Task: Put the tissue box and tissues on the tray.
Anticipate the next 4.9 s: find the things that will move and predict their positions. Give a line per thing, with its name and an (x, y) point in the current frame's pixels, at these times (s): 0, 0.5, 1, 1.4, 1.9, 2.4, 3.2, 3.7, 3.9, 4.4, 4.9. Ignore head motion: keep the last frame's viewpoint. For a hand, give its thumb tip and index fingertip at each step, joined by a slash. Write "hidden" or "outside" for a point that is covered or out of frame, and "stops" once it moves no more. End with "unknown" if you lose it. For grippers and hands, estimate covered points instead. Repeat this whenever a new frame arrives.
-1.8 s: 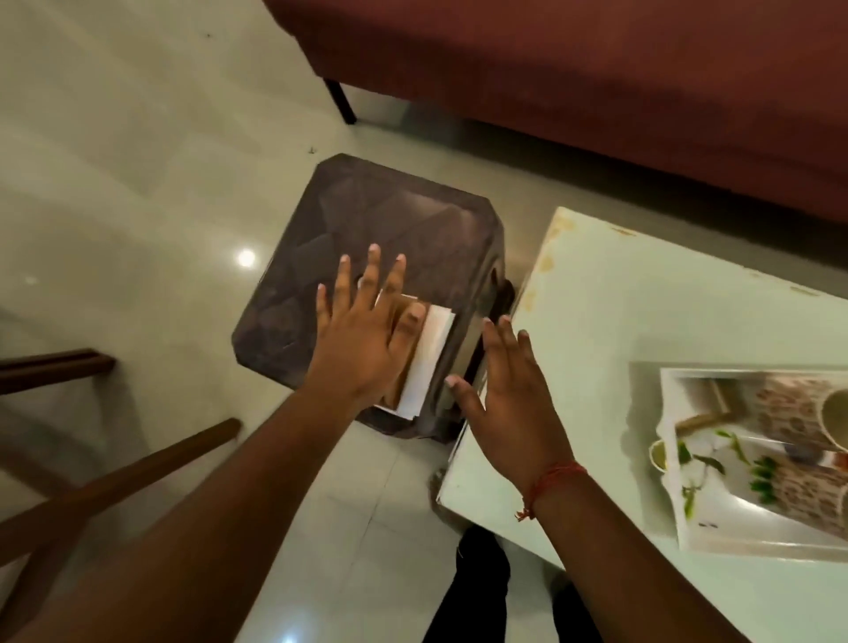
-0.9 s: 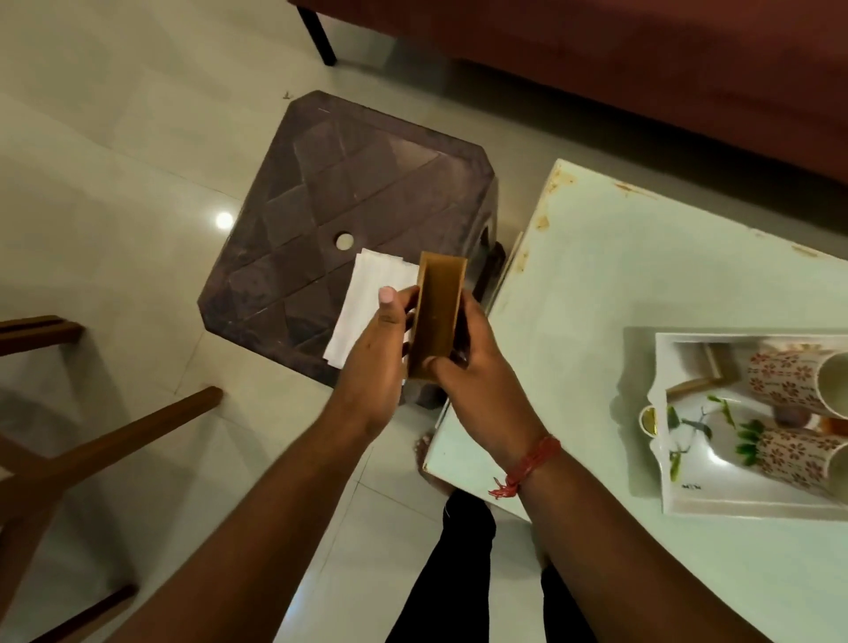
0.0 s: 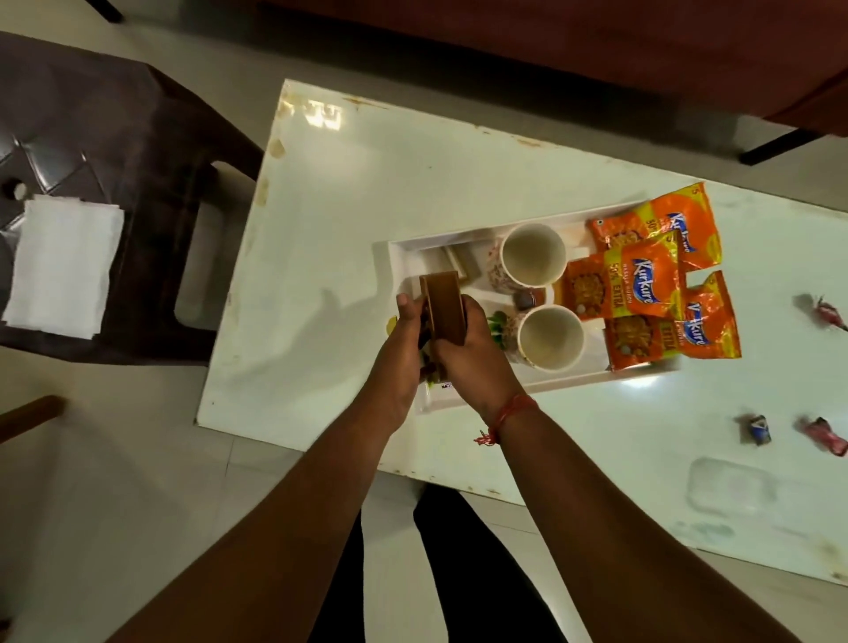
stack of white tissues: (65, 266) (65, 266) (65, 266) (65, 266) (88, 278) (190, 349) (439, 371) (434, 378) (421, 372) (440, 334) (447, 331)
left hand: (411, 294)/(461, 298) (398, 297)/(433, 293) (159, 281)/(195, 271) (17, 281)/(8, 265) (86, 331)/(66, 318) (154, 333)/(192, 326) (431, 365)/(449, 356) (408, 332)/(437, 340) (426, 350)/(427, 336) (439, 277)/(423, 265) (434, 275)/(450, 260)
right hand: (432, 345)/(434, 301) (436, 337)/(460, 286) (230, 317)/(252, 278) (88, 286)/(108, 294) (89, 293)/(121, 287) (190, 351)/(180, 328) (459, 431)/(455, 385) (460, 442)/(444, 394) (443, 462)/(429, 408) (455, 376)/(450, 374) (456, 367)/(450, 363)

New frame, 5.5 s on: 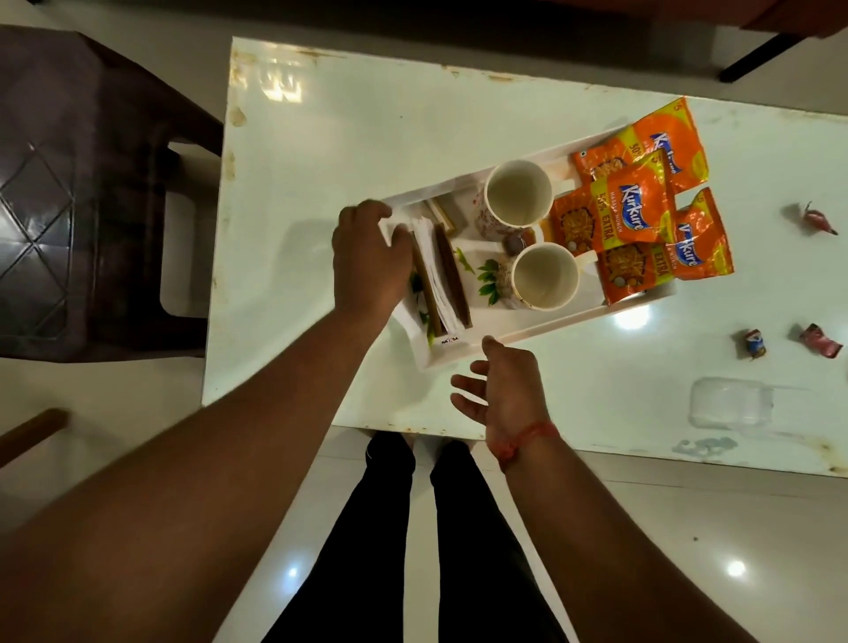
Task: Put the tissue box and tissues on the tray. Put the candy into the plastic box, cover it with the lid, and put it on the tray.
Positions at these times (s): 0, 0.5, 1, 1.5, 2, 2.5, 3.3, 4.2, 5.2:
white serving tray: (523, 247) (523, 247) (516, 249) (517, 248) (533, 238) (560, 233) stops
blue and orange wrapped candy: (754, 343) (754, 343) (754, 343) (754, 343) (754, 343) (754, 343) (754, 343) (754, 343) (756, 418)
red wrapped candy: (820, 341) (820, 341) (820, 341) (820, 341) (820, 341) (820, 341) (820, 341) (820, 341) (823, 410)
left hand: (400, 228)/(390, 213) (389, 258)/(372, 256) (390, 245)/(381, 265) (368, 237)/(373, 259) (385, 188)/(400, 221) (420, 142)/(432, 184) (556, 170)/(519, 124) (791, 342)/(846, 303) (777, 428)/(768, 408)
right hand: (487, 340)/(483, 345) (678, 220)/(684, 220) (728, 138)/(693, 195) (743, 115)/(669, 179) (778, 131)/(702, 188) (824, 167)/(727, 215) (733, 217)/(781, 196) outside (810, 416)/(814, 405)

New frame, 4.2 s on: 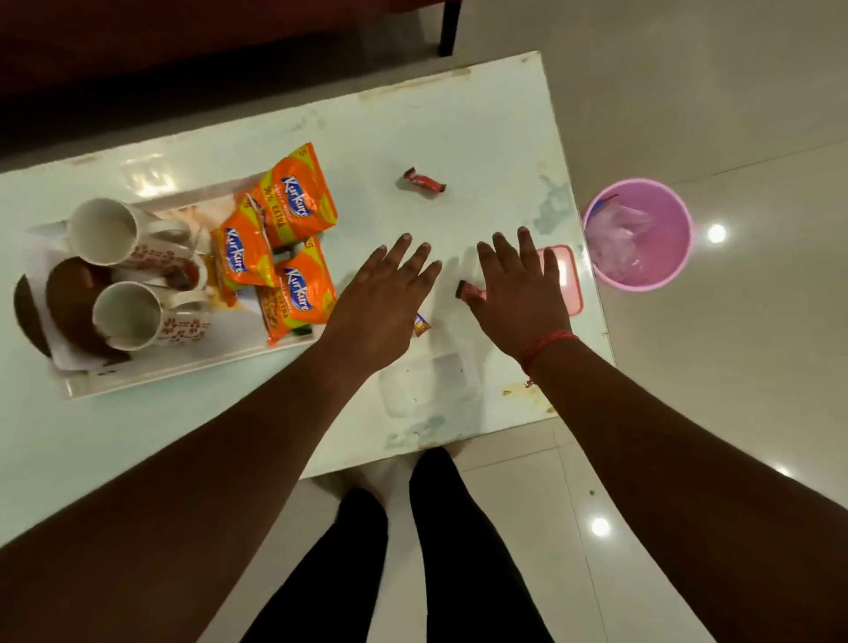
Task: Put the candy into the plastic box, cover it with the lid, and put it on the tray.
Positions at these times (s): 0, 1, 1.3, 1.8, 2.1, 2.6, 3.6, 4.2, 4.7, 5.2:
blue and orange wrapped candy: (420, 323) (425, 392) (432, 392) (422, 379) (422, 379) (422, 379) (422, 379) hidden hidden hidden
red wrapped candy: (469, 292) (444, 370) (439, 366) (439, 366) (439, 366) (439, 366) (439, 366) hidden hidden hidden
red wrapped candy: (425, 182) (425, 182) (425, 182) (413, 187) (432, 248) (441, 348) (443, 359) hidden hidden hidden
clear plastic box: (427, 382) (427, 382) (427, 382) (427, 382) (427, 382) (427, 382) (427, 382) (445, 379) (453, 371) (448, 370)
pink plastic lid: (564, 278) (564, 278) (564, 278) (564, 278) (564, 278) (564, 278) (484, 319) (449, 380) (458, 375) (449, 373)
left hand: (412, 311)/(435, 257) (418, 401)/(410, 383) (420, 407)/(418, 376) (417, 379)/(398, 331) (423, 378)/(399, 323) (424, 388)/(400, 332) (416, 338)/(413, 308) (419, 353)/(441, 333) (441, 338)/(458, 325) (429, 354)/(460, 321)
right hand: (468, 288)/(486, 247) (452, 377)/(460, 362) (459, 298)/(467, 283) (429, 225)/(416, 191) (453, 271)/(438, 261) (458, 379)/(449, 365) (477, 326)/(491, 304) (464, 387)/(451, 380) (463, 380)/(480, 391) (466, 388)/(496, 364)

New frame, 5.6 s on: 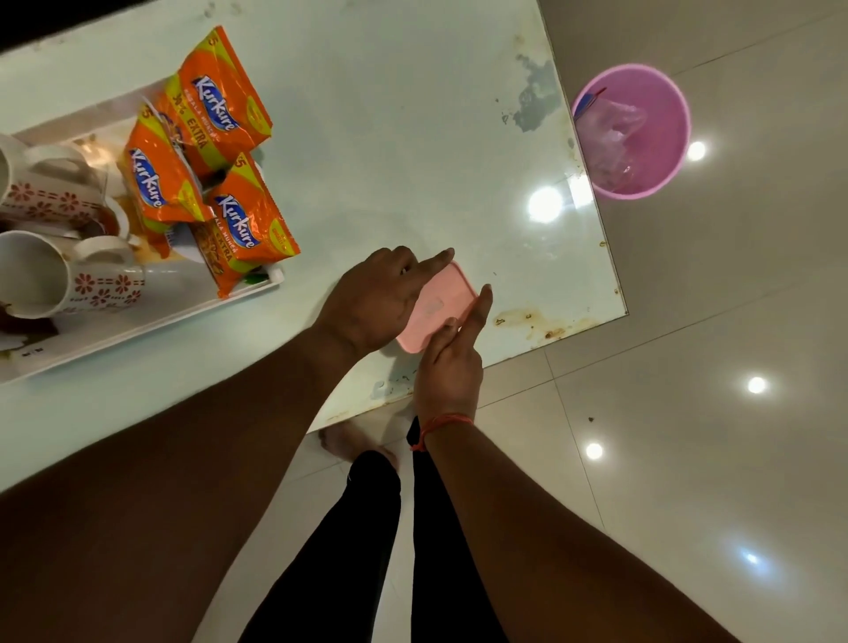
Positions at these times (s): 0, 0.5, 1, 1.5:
clear plastic box: (436, 310) (426, 273) (362, 151) (361, 153)
pink plastic lid: (436, 306) (415, 265) (345, 136) (345, 141)
left hand: (415, 282)/(441, 244) (398, 283)/(408, 249) (362, 184)/(347, 153) (369, 197)/(348, 155)
right hand: (454, 320)/(496, 289) (455, 295)/(471, 269) (407, 179)/(390, 139) (402, 170)/(400, 130)

